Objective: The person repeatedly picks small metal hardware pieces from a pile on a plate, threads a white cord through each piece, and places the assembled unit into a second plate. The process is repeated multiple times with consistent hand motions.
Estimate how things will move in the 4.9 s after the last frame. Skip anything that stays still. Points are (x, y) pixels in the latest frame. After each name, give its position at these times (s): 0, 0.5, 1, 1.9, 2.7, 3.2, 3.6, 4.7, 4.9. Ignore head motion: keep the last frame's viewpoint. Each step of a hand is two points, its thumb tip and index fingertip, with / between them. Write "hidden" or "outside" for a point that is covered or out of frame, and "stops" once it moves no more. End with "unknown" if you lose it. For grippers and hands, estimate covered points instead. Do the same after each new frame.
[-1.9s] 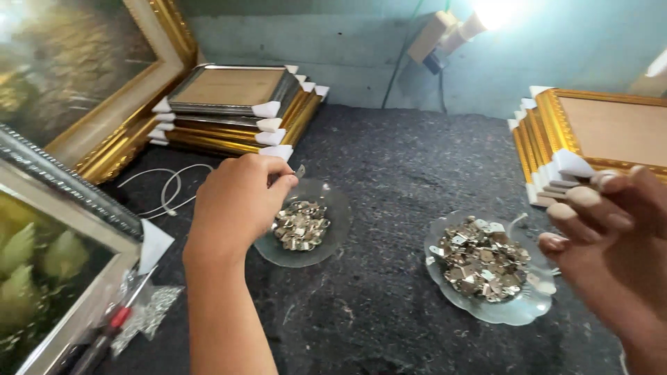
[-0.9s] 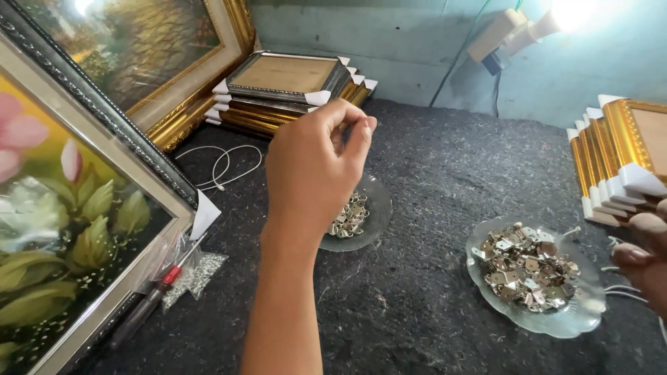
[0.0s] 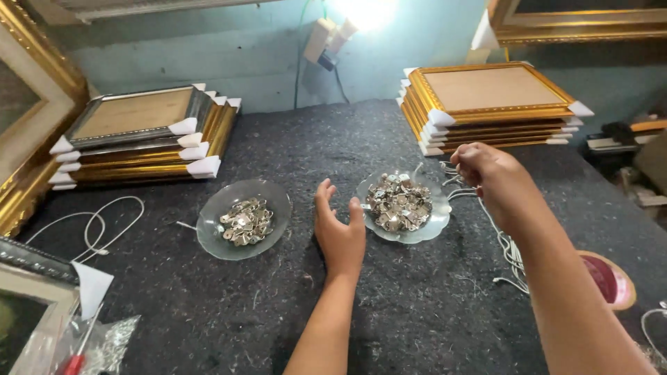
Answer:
small metal frame hanger: hidden hidden hidden hidden hidden (409, 199) (415, 164) (407, 154) (407, 154)
left hand: (352, 201)/(330, 181) (356, 188)/(331, 174) (385, 188)/(374, 171) (380, 189)/(380, 185) (383, 190)/(385, 184) (387, 176)/(387, 167) (388, 172)/(386, 164) (400, 162)/(397, 151) (401, 161)/(398, 152)
right hand: (467, 153)/(454, 163) (432, 201)/(424, 196) (432, 209)/(433, 204) (400, 220)/(401, 204) (413, 208)/(415, 208) (413, 201)/(417, 210) (416, 166)/(413, 157) (419, 155)/(416, 144) (418, 156)/(410, 147)

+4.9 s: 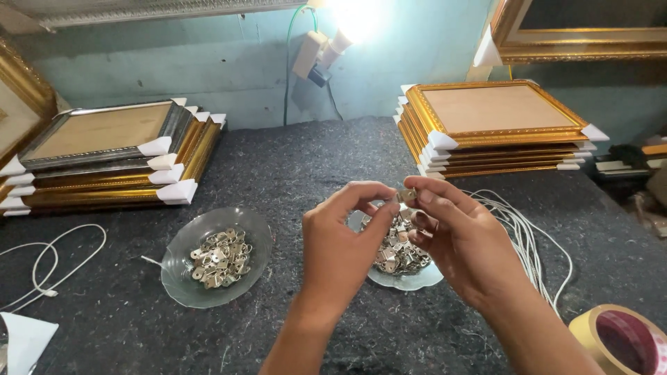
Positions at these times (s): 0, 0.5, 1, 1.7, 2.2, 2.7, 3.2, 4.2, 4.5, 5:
left hand: (400, 206)/(395, 195) (394, 206)/(393, 198) (391, 205)/(390, 197) (397, 205)/(397, 192) (415, 209)/(407, 196) (405, 205)/(411, 199) (407, 205)/(414, 203) (414, 204)/(414, 201) stops
right hand: (419, 196)/(411, 184) (421, 198)/(412, 183) (418, 200)/(408, 181) (413, 205)/(409, 181) (424, 200)/(424, 190) (411, 218)/(407, 179) (419, 207)/(415, 193) (432, 193)/(423, 194) (426, 190)/(418, 204) (424, 193)/(425, 205)

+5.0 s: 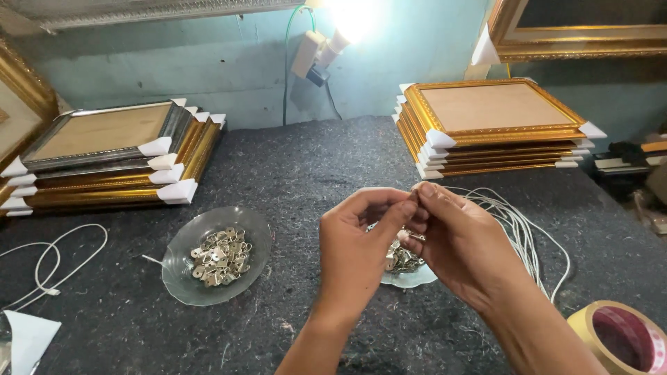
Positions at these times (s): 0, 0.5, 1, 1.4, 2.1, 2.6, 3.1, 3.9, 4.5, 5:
small metal frame hanger: (415, 195) (403, 194) (408, 192) (406, 194) (405, 204) (405, 196) (402, 197) (412, 202) (405, 197) (411, 202)
left hand: (414, 205)/(412, 201) (397, 196)/(396, 192) (400, 200)/(404, 196) (400, 197)/(404, 195) (397, 205)/(399, 204) (401, 202)/(399, 198) (394, 203)/(395, 208) (409, 213)/(401, 224) (395, 203)/(391, 220) (407, 205)/(411, 228)
right hand: (421, 191)/(423, 202) (410, 198)/(405, 190) (414, 201)/(415, 192) (410, 203)/(411, 199) (411, 212)/(409, 207) (414, 200)/(411, 191) (412, 200)/(409, 196) (420, 206)/(416, 206) (418, 197)/(408, 197) (418, 192)/(415, 216)

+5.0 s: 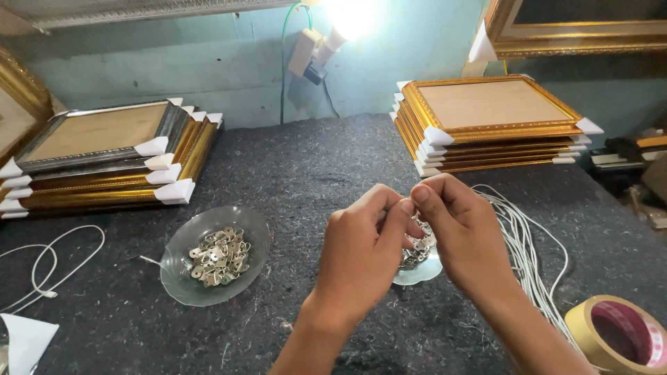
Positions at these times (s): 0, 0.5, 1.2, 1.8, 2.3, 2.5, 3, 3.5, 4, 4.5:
small metal frame hanger: (411, 199) (416, 198) (184, 178) hidden hidden hidden hidden hidden hidden hidden
left hand: (406, 202)/(410, 226) (406, 198)/(414, 221) (173, 180)/(183, 189) (112, 161)/(130, 155) (355, 189)/(355, 179) (385, 218)/(383, 198) (384, 215)/(384, 202) (389, 206)/(388, 197) (380, 201)/(384, 197) (379, 208)/(376, 189)
right hand: (417, 189)/(414, 213) (439, 174)/(418, 215) (482, 155)/(438, 181) (460, 168)/(449, 170) (407, 231)/(408, 235) (402, 243)/(395, 238) (404, 225)/(406, 225) (410, 229)/(404, 223) (416, 248)/(412, 246) (414, 199)/(423, 197)

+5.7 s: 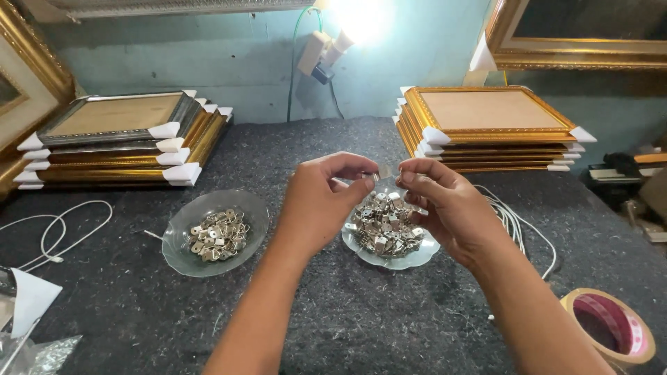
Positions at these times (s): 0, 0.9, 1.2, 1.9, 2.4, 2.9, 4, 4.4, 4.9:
small metal frame hanger: (381, 173) (393, 175) (387, 176) (394, 168) (398, 173) (402, 170) (405, 166) (405, 161) (402, 177)
left hand: (370, 185)/(374, 169) (377, 184)/(383, 168) (379, 181)/(379, 164) (388, 170)/(393, 158) (389, 175)/(391, 163) (394, 178)/(393, 170) (400, 167)/(397, 161) (396, 164)/(393, 159) (403, 180)/(392, 170)
right hand: (400, 178)/(399, 170) (394, 187)/(389, 166) (392, 183)/(390, 172) (382, 194)/(396, 150) (391, 190)/(401, 164) (395, 183)/(405, 162) (417, 160)/(401, 161) (411, 162)/(418, 146) (403, 182)/(403, 175)

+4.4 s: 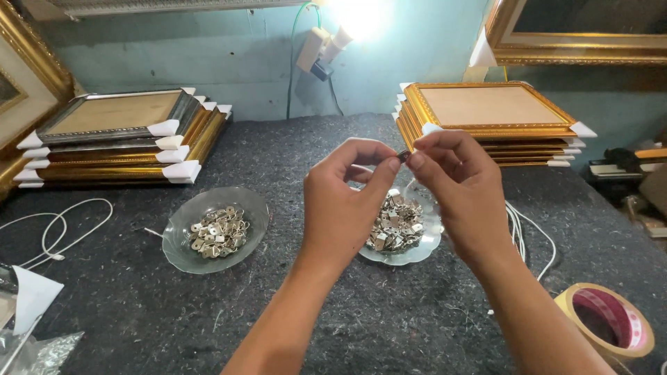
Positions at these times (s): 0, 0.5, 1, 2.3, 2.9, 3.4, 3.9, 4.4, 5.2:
small metal frame hanger: (404, 156) (401, 173) (393, 192) (397, 159) (405, 161) (404, 158) stops
left hand: (395, 159)/(393, 154) (402, 176)/(391, 166) (395, 200)/(399, 188) (389, 161)/(377, 150) (401, 168)/(386, 154) (403, 164)/(401, 162) (404, 165)/(404, 162) (393, 162)/(402, 162) (393, 165)/(401, 164)
right hand: (410, 158)/(417, 142) (402, 177)/(403, 170) (404, 205)/(397, 189) (400, 166)/(406, 167) (415, 164)/(412, 160) (413, 162)/(413, 154) (414, 159)/(411, 166) (409, 163)/(410, 154) (407, 162)/(409, 168)

